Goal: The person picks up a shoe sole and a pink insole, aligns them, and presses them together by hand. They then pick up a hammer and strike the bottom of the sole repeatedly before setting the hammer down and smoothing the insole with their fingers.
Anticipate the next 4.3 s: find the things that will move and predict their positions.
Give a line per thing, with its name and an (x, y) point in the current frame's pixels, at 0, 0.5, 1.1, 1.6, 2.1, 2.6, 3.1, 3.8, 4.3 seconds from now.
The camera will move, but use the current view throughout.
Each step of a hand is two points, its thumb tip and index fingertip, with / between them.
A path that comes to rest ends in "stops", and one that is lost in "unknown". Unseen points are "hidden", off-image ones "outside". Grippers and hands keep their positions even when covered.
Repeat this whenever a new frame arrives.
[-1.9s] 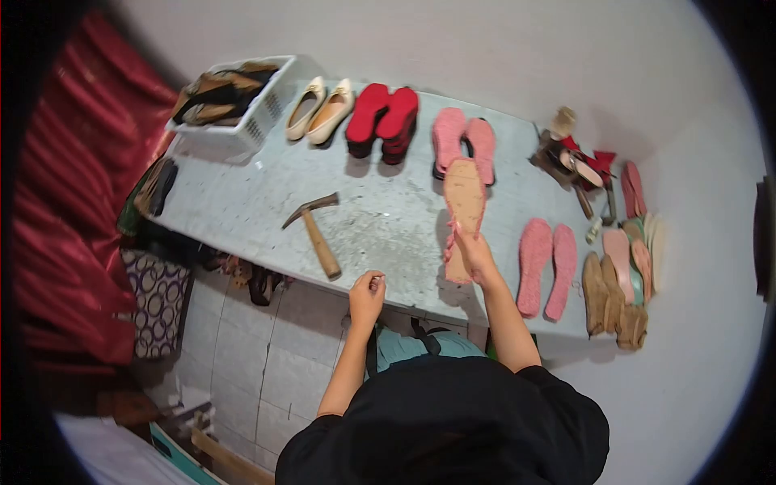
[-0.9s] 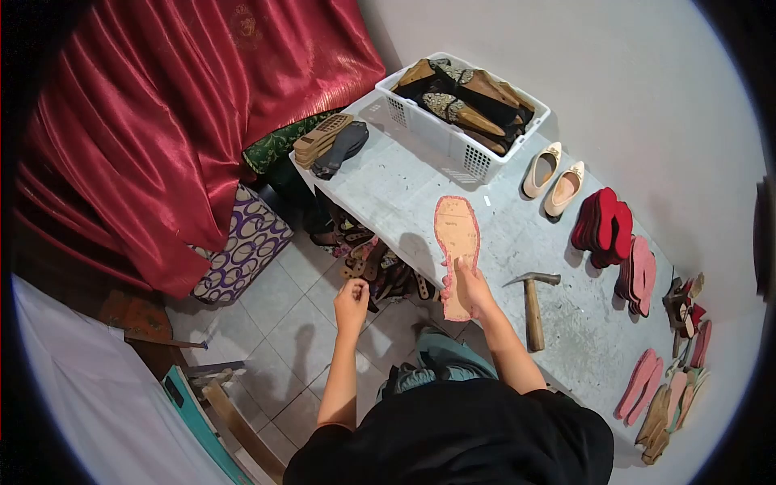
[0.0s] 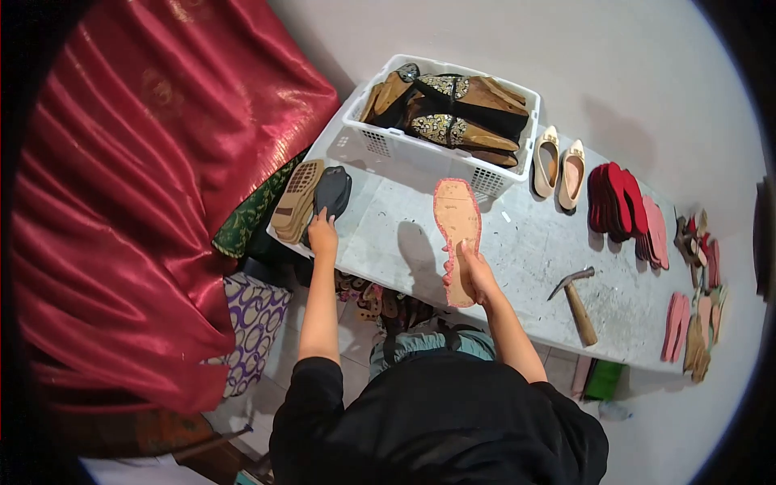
pink insole with tan backing: (458, 240) (440, 239) (433, 261) (465, 281) (530, 277) (550, 273) (549, 282) (536, 301) (538, 299)
black shoe sole: (329, 198) (328, 179) (383, 249) (439, 278) (515, 274) (545, 270) (547, 278) (535, 297) (535, 294)
left hand: (331, 220)/(323, 207) (314, 215)/(312, 199) (355, 271)/(357, 253) (410, 302)/(408, 290) (499, 324)/(502, 286) (537, 315)/(540, 281) (532, 292)/(530, 265) (551, 275)/(558, 275) (547, 285)/(546, 278)
right hand: (464, 240)/(446, 250) (447, 241)/(426, 248) (448, 271)/(416, 258) (479, 287)/(437, 281) (545, 288)/(506, 267) (570, 282)/(531, 268) (575, 287)/(534, 283) (528, 330)/(514, 314) (555, 321)/(550, 318)

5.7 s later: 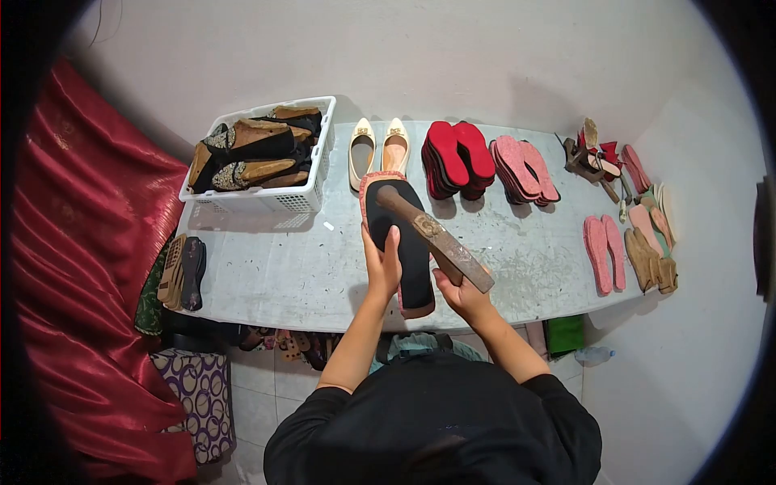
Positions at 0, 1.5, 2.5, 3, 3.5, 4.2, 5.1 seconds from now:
pink insole with tan backing: (401, 244) (404, 246) (319, 222) (240, 208) (205, 219) (228, 247) (259, 248)
black shoe sole: (403, 241) (405, 244) (318, 221) (240, 205) (205, 217) (229, 247) (260, 248)
hammer with wooden handle: (441, 247) (440, 258) (386, 262) (324, 278) (299, 295) (270, 257) (264, 278)
left hand: (393, 228)/(374, 211) (396, 232)/(374, 214) (303, 209)/(293, 199) (221, 198)/(210, 190) (189, 207)/(187, 199) (210, 236)/(212, 217) (245, 244)/(241, 227)
right hand: (427, 273)/(443, 254) (434, 291)/(449, 270) (392, 291)/(401, 274) (336, 298)/(340, 282) (309, 315)/(313, 304) (260, 282)/(267, 266) (256, 304)/(261, 287)

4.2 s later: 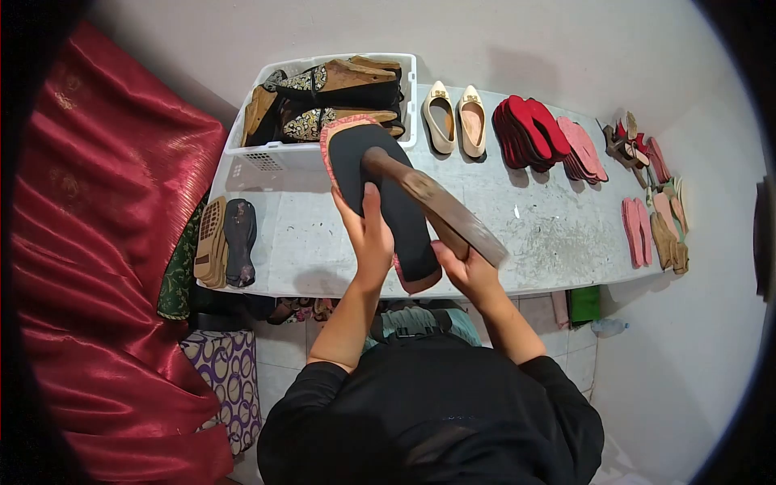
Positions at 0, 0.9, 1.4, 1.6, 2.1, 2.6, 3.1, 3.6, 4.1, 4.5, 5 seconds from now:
pink insole with tan backing: (384, 201) (395, 205) (416, 217) (418, 213) (427, 199) (463, 172) (486, 173) (491, 199) (537, 219) (521, 216) (469, 200)
black shoe sole: (386, 201) (397, 205) (418, 218) (421, 213) (428, 198) (465, 170) (487, 170) (492, 196) (539, 220) (524, 217) (471, 200)
hammer with wooden handle: (439, 215) (433, 239) (467, 206) (482, 230) (493, 232) (540, 238) (549, 255) (560, 258) (577, 195) (555, 219) (526, 195)
left hand: (365, 186)/(348, 164) (382, 200)/(362, 180) (403, 200)/(387, 171) (405, 190)/(387, 168) (413, 175)/(396, 159) (450, 149)/(434, 136) (481, 149)/(444, 137) (481, 188)/(452, 175) (535, 210)/(509, 195) (517, 207)/(493, 193) (457, 188)/(427, 174)
right hand: (430, 244)/(445, 225) (425, 271)/(438, 250) (459, 243)/(471, 221) (462, 258)/(471, 238) (483, 262)/(494, 252) (528, 258)/(539, 243) (549, 276)/(557, 261) (555, 275)/(562, 260) (570, 227)/(572, 211) (551, 244)/(557, 230) (518, 228)/(524, 212)

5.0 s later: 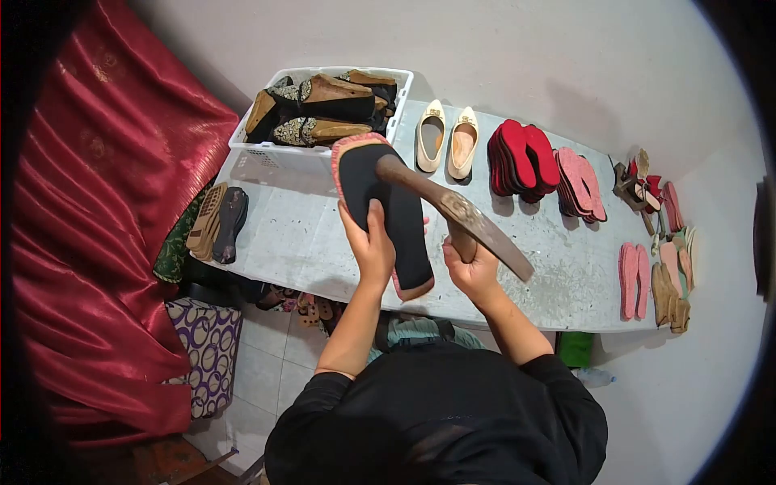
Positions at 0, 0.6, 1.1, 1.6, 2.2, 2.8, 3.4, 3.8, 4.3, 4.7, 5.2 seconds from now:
pink insole with tan backing: (387, 215) (311, 185) (267, 192) (270, 215) (333, 211) (465, 242) (577, 309) (601, 256) (592, 189) (571, 182) (571, 181)
black shoe sole: (389, 215) (308, 181) (264, 189) (266, 210) (331, 208) (474, 239) (588, 304) hidden hidden hidden hidden
hammer with wooden handle: (457, 217) (389, 261) (376, 255) (399, 248) (392, 260) stops
left hand: (368, 201)/(352, 185) (285, 164)/(281, 154) (241, 175)/(235, 170) (245, 193)/(244, 187) (312, 187)/(315, 178) (468, 215)/(466, 198) (585, 283)/(597, 271) (599, 229)/(597, 225) (592, 167)/(585, 168) (564, 166)/(552, 168) (567, 166)/(554, 162)
right hand: (433, 249)/(445, 234) (387, 280)/(399, 264) (367, 276)/(376, 270) (401, 260)/(411, 252) (361, 258)/(383, 228) (465, 316)/(467, 294) (583, 368)/(591, 354) (610, 308)/(609, 302) (603, 219)/(600, 220) (594, 200)/(594, 202) (589, 199)/(591, 192)

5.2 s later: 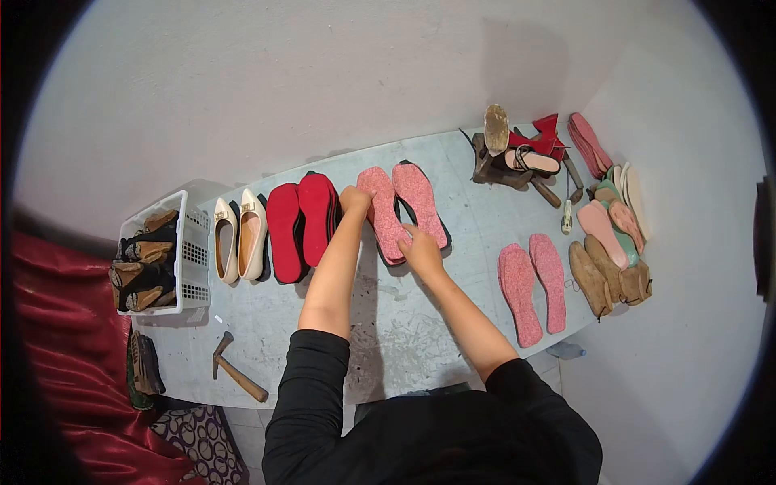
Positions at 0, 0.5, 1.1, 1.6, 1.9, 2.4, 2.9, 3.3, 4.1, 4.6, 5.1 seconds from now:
pink insole with tan backing: (549, 280) (549, 280) (549, 280) (549, 275) (565, 274) (403, 378) (291, 444) (229, 443) (171, 396) (170, 397) (162, 396)
black shoe sole: (149, 364) (149, 364) (149, 364) (149, 364) (149, 364) (149, 364) (149, 364) (149, 364) (149, 364) (141, 368) (136, 381)
left hand: (375, 194)/(358, 196) (375, 187)/(370, 181) (436, 350)/(433, 331) (463, 369)/(459, 356) (474, 378)/(469, 368) (409, 427)/(401, 413) (302, 473)/(294, 464) (243, 481)/(240, 477) (166, 403)/(154, 400) (144, 390)/(139, 383) (135, 419)/(135, 408)
right hand: (400, 239)/(405, 225) (397, 241)/(407, 222) (496, 368)/(512, 359) (546, 312)/(567, 297) (560, 307)/(574, 295) (436, 411)/(419, 400) (300, 468)/(295, 458) (226, 452)/(232, 465) (165, 409)/(170, 414) (163, 409)/(165, 410) (157, 408)/(153, 409)

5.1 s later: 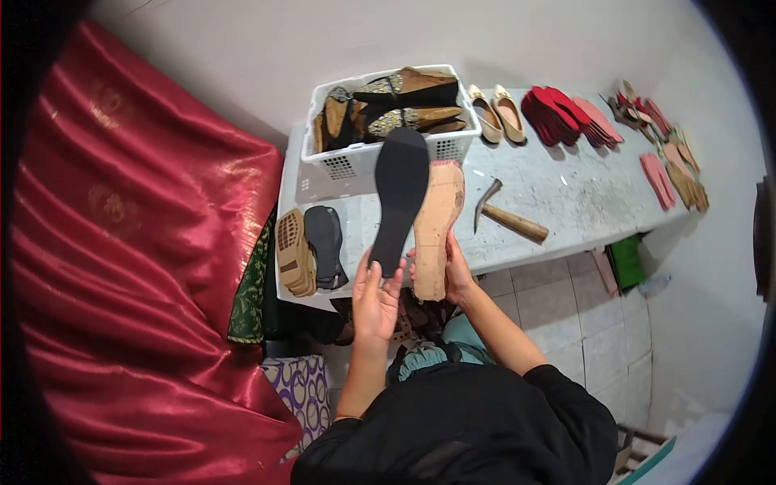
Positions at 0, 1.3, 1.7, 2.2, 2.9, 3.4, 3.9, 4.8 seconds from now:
pink insole with tan backing: (435, 228) (578, 237) (613, 242) (629, 242) (613, 202) (588, 173) (563, 167) (522, 168)
black shoe sole: (399, 198) (559, 235) (590, 243) (618, 247) (601, 211) (578, 184) (554, 178) (512, 179)
left hand: (374, 266)/(374, 248) (549, 268)/(543, 260) (587, 219)/(583, 212) (627, 224)/(615, 205) (609, 183)/(602, 173) (583, 159)/(574, 151) (559, 157)/(548, 153) (520, 159)/(503, 152)
right hand: (450, 230)/(414, 250) (590, 241)/(553, 240) (616, 246)/(592, 260) (638, 248)/(609, 266) (622, 208)/(598, 227) (595, 182)/(578, 196) (570, 177)/(558, 189) (520, 221)/(525, 214)

